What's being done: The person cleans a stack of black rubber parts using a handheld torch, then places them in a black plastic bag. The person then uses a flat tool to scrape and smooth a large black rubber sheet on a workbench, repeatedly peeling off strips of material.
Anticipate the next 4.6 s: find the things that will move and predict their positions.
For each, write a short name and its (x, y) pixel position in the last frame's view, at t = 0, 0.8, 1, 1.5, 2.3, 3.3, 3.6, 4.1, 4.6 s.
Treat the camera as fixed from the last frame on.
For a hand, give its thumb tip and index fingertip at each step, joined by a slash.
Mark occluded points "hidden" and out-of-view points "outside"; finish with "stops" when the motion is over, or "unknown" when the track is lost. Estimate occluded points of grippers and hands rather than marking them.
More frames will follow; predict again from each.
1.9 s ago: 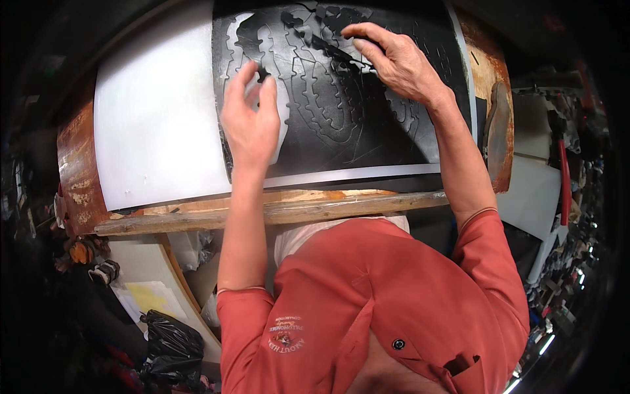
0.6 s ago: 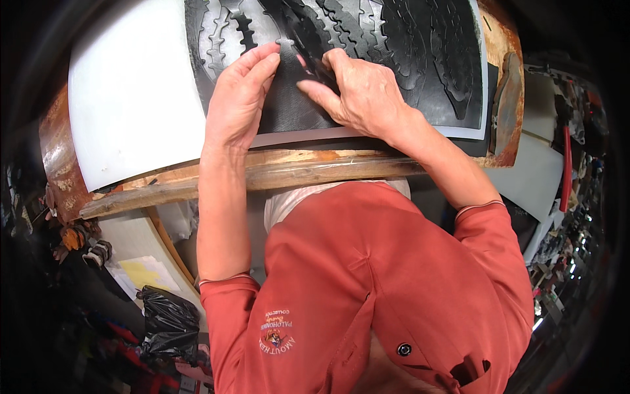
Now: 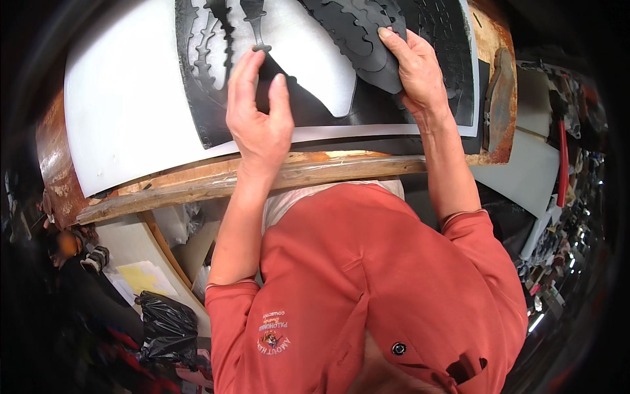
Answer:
bunch of black notched rubber cutouts: (362, 34) (353, 30) (319, 25) (318, 16) (502, 11) (371, 23) (398, 26) (448, 38) (433, 24)
black notched rubber loop scrap: (354, 34) (304, 46) (311, 44) (311, 42) (290, 45) stops
left hand: (283, 77)/(262, 50) (299, 61)/(314, 63) (311, 65)/(316, 58) (301, 60)/(306, 47) (277, 65)/(258, 37) (352, 43)/(354, 37) (360, 59)/(347, 43) (370, 49)/(349, 36) (388, 42)/(376, 52)
right hand: (377, 31)/(366, 39) (374, 19)/(373, 16) (333, 39)/(345, 38) (328, 35)/(335, 42) (492, 21)/(488, 21) (373, 59)/(391, 54) (402, 42)/(398, 57) (457, 23)/(452, 32) (442, 19)/(444, 37)

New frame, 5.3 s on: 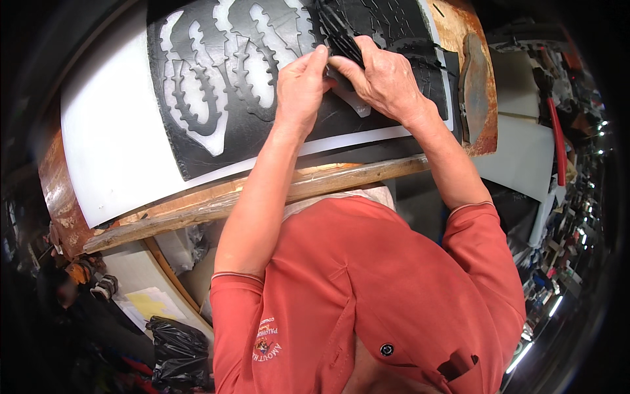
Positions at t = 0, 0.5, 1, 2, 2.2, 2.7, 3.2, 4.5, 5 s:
bunch of black notched rubber cutouts: (342, 34) (336, 28) (332, 27) (538, 34) (462, 39) (404, 44) (401, 44) (423, 26) (408, 23)
left hand: (323, 49)/(335, 57) (328, 47)/(341, 55) (333, 57)/(340, 62) (303, 72)/(305, 65) (321, 88)/(307, 53) (387, 73)/(366, 66) (378, 63)/(374, 68) (402, 55)/(404, 60) (391, 57)/(396, 61)
right hand: (336, 60)/(357, 49) (341, 70)/(336, 54) (340, 66)/(350, 58) (542, 32)/(535, 33) (461, 48)/(465, 48) (413, 75)/(415, 63) (407, 77)/(412, 69) (431, 53)/(432, 52) (419, 53)/(417, 55)

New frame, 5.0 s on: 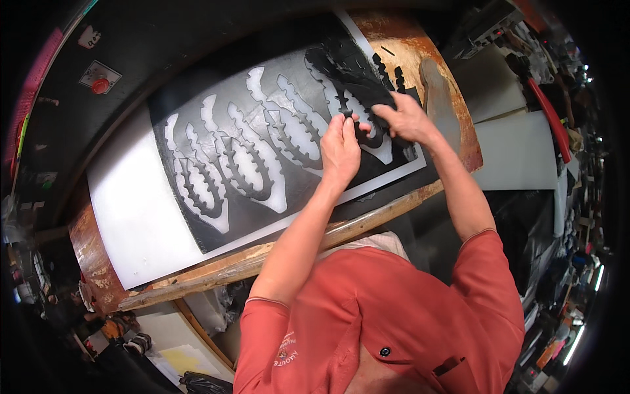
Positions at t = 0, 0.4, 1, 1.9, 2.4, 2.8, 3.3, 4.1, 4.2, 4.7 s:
bunch of black notched rubber cutouts: (359, 79) (448, 35) (469, 6) (484, 23) (321, 158) (337, 176) (299, 203) (185, 314) (183, 325) (149, 362)
large black rubber sheet: (281, 133) (281, 133) (283, 130) (294, 131) (289, 140) stops
left hand: (350, 119)/(357, 120) (362, 131)/(360, 128) (351, 124)/(346, 111) (402, 95)/(391, 80) (336, 177)/(358, 176) (341, 198)/(346, 183) (332, 225)/(327, 207) (202, 316)/(191, 306) (199, 325)/(190, 315) (153, 351)/(149, 349)
right hand: (374, 105)/(377, 105) (446, 19)/(449, 27) (477, 0)/(475, 3) outside/(492, 4) (355, 200)/(355, 193) (391, 184)/(387, 182) (345, 206)/(348, 212) (197, 303)/(201, 296) (189, 316)/(196, 308) (171, 241)/(170, 235)

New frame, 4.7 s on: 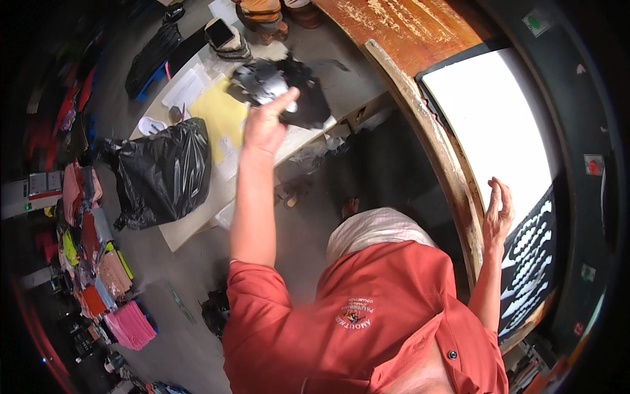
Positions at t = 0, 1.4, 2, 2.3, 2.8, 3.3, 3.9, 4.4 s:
bunch of black notched rubber cutouts: (281, 89) (294, 123) stops
large black rubber sheet: (527, 266) (527, 266) (518, 265) (510, 275) (499, 266) (504, 268) stops
left hand: (293, 94)/(287, 82) (490, 207)/(492, 193) (515, 230)/(508, 228) (490, 229)/(481, 229) (436, 241)/(425, 244) (504, 219)/(514, 207) (505, 208)/(512, 192) (509, 188)/(510, 174)
right hand: (493, 190)/(491, 181) (507, 218)/(508, 212) (509, 329)/(508, 332) (494, 340)/(492, 340) (464, 351)/(460, 356) (503, 318)/(502, 315) (505, 337)/(512, 346) (505, 335)/(512, 338)

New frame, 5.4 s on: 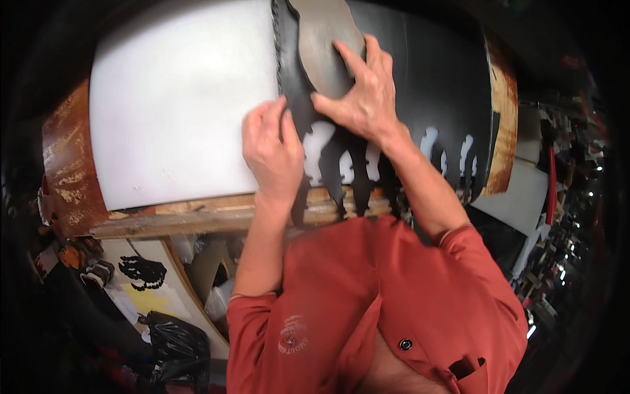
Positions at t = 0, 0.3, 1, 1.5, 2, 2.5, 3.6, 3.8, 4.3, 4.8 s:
large black rubber sheet: (384, 103) (384, 103) (382, 122) (377, 133) (377, 138) (387, 146) (377, 144) (379, 136) (383, 101) (383, 101)
sole-shaped metal cutting die: (328, 41) (336, 80) (336, 80) (336, 80) (336, 80) (336, 80) (336, 80) (336, 80) (325, 50) (411, 70)
sliding wooden tray with white cutting board: (285, 113) (285, 113) (285, 113) (285, 113) (299, 125) (310, 121) (312, 126) (314, 126) (303, 104) (303, 104)
left hand: (284, 113)/(279, 96) (275, 102)/(260, 83) (274, 120)/(265, 127) (270, 143)/(261, 151) (318, 187)/(318, 190) (324, 170)/(311, 178) (326, 160)/(313, 167) (331, 171)/(321, 177) (288, 91)/(284, 56) (294, 91)/(294, 63)
right hand: (319, 96)/(338, 44) (382, 86)/(393, 60) (479, 159)/(486, 170) (470, 178)/(468, 186) (441, 161)/(447, 159) (510, 156)/(506, 156) (441, 155)/(442, 153) (452, 157)/(452, 154) (303, 105)/(330, 47) (417, 105)/(411, 48)

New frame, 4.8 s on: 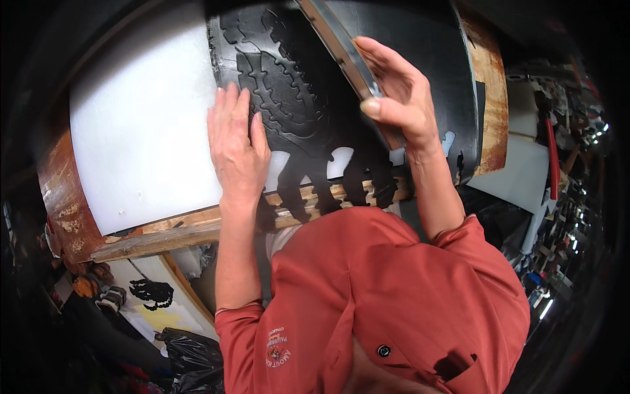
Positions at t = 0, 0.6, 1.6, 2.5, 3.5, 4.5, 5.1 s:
large black rubber sheet: (345, 94) (345, 94) (355, 136) (362, 136) (349, 104) (349, 104) (345, 114)
sole-shaped metal cutting die: (352, 69) (352, 65) (352, 89) hidden (331, 57) (406, 56) (421, 87)
sliding wooden tray with white cutting board: (271, 118) (271, 118) (302, 141) (304, 151) (298, 120) (298, 120) (300, 134)
left hand: (255, 116)/(246, 90) (253, 116)/(245, 92) (325, 191)/(326, 195) (333, 180)/(328, 181) (317, 124)/(312, 99) (326, 115)/(325, 88) (330, 186)/(331, 189)
right hand: (372, 105)/(359, 43) (351, 120)/(361, 70) (365, 111)/(384, 75) (418, 152)/(423, 157) (333, 112)/(350, 58) (401, 109)/(416, 66) (441, 93)/(452, 76)

